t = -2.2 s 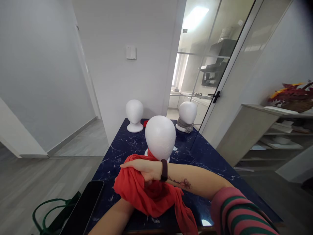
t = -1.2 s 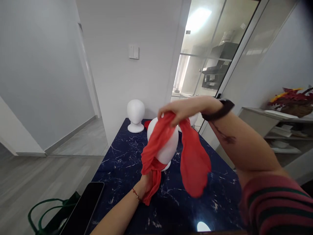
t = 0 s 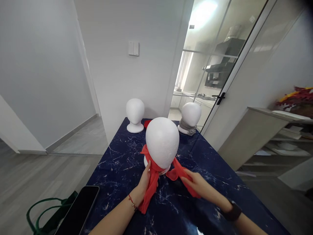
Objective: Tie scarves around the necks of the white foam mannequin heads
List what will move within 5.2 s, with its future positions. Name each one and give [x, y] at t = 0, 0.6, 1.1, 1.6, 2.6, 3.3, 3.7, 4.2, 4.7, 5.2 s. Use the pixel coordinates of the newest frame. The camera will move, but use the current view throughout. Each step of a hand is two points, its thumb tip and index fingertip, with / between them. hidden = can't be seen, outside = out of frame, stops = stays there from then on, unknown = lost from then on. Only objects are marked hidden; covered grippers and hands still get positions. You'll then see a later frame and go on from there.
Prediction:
coral red scarf: [156, 171] [159, 177] [156, 175] [159, 181] [164, 179] [161, 176] [161, 176] stops
left hand: [152, 160]/[163, 165] [160, 168]/[162, 167] [153, 176]/[155, 177] [161, 188]/[161, 196] [156, 183]/[165, 172] [162, 180]/[164, 171] [159, 178]/[163, 171] [161, 179]/[163, 173] [154, 174]/[150, 169] [157, 177]/[152, 170]
right hand: [182, 175]/[178, 175] [156, 186]/[159, 191] [159, 182]/[160, 187] [162, 180]/[156, 181] [162, 185]/[159, 180] [167, 176]/[167, 174] [169, 177]/[171, 176] [163, 176]/[165, 167] [159, 182]/[158, 183] [160, 181]/[158, 187]

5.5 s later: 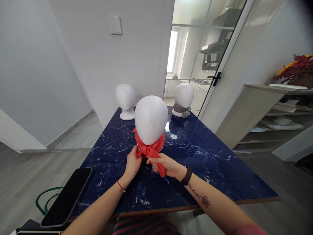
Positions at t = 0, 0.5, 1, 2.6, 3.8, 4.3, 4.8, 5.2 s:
coral red scarf: [149, 150] [149, 148] [148, 147] [146, 157] [163, 148] [193, 129] [191, 123] [196, 123]
white foam mannequin head: [151, 119] [151, 119] [151, 119] [151, 119] [169, 115] [200, 105] [198, 103] [198, 104]
left hand: [143, 155]/[143, 149] [127, 150]/[129, 148] [114, 149]/[114, 147] [137, 151]/[138, 148] [156, 135]/[158, 131] unknown
right hand: [150, 159]/[148, 163] [161, 142]/[160, 149] [162, 141]/[160, 148] [148, 161]/[154, 166] [177, 136]/[173, 132] [205, 120]/[200, 119] [202, 116]/[199, 115] [211, 128]/[213, 125]

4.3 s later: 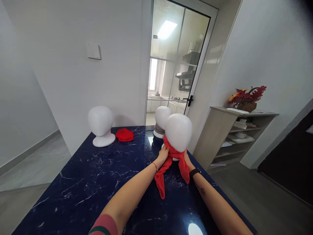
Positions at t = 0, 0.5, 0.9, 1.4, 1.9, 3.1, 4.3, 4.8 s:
coral red scarf: [174, 155] [172, 148] [176, 151] [172, 148] [173, 148] [178, 152] stops
right hand: [184, 146]/[179, 144] [181, 141]/[178, 138] [191, 154]/[192, 149] [170, 155]/[181, 148] [178, 156]/[180, 148] [137, 185]/[133, 177] [135, 173]/[132, 171] [125, 140]/[126, 135]

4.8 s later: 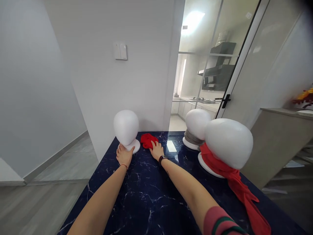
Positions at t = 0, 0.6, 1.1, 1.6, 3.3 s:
white foam mannequin head: [126, 129] [126, 130] [134, 159] [144, 198] [147, 184]
bright red scarf: [149, 140] [152, 163] [172, 176] [196, 197] outside
left hand: [133, 146]/[122, 143] [132, 146]/[121, 142] [148, 182]/[131, 175] [161, 227]/[140, 210] outside
right hand: [151, 148]/[151, 141] [161, 166]/[159, 167] [181, 175]/[175, 168] [220, 191]/[211, 182] outside

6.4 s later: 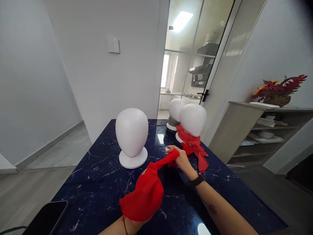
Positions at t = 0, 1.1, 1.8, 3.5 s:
bright red scarf: [153, 173] [153, 179] [141, 179] [160, 109]
left hand: [153, 186]/[156, 173] [152, 185]/[151, 173] [105, 175]/[113, 168] [112, 161]/[120, 142]
right hand: [174, 146]/[169, 145] [171, 153]/[167, 145] [171, 164]/[162, 160] [215, 59]/[203, 70]

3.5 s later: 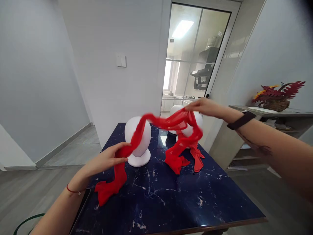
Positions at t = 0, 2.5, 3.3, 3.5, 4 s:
bright red scarf: [159, 122] [141, 117] [165, 193] [162, 196] [150, 176]
left hand: [127, 158]/[131, 145] [99, 113]/[103, 111] [129, 201]/[138, 188] [119, 200]/[131, 198] [120, 178]/[121, 177]
right hand: [198, 86]/[192, 92] [196, 120]/[193, 122] [196, 158]/[196, 159] [171, 181]/[164, 171] [152, 176]/[149, 175]

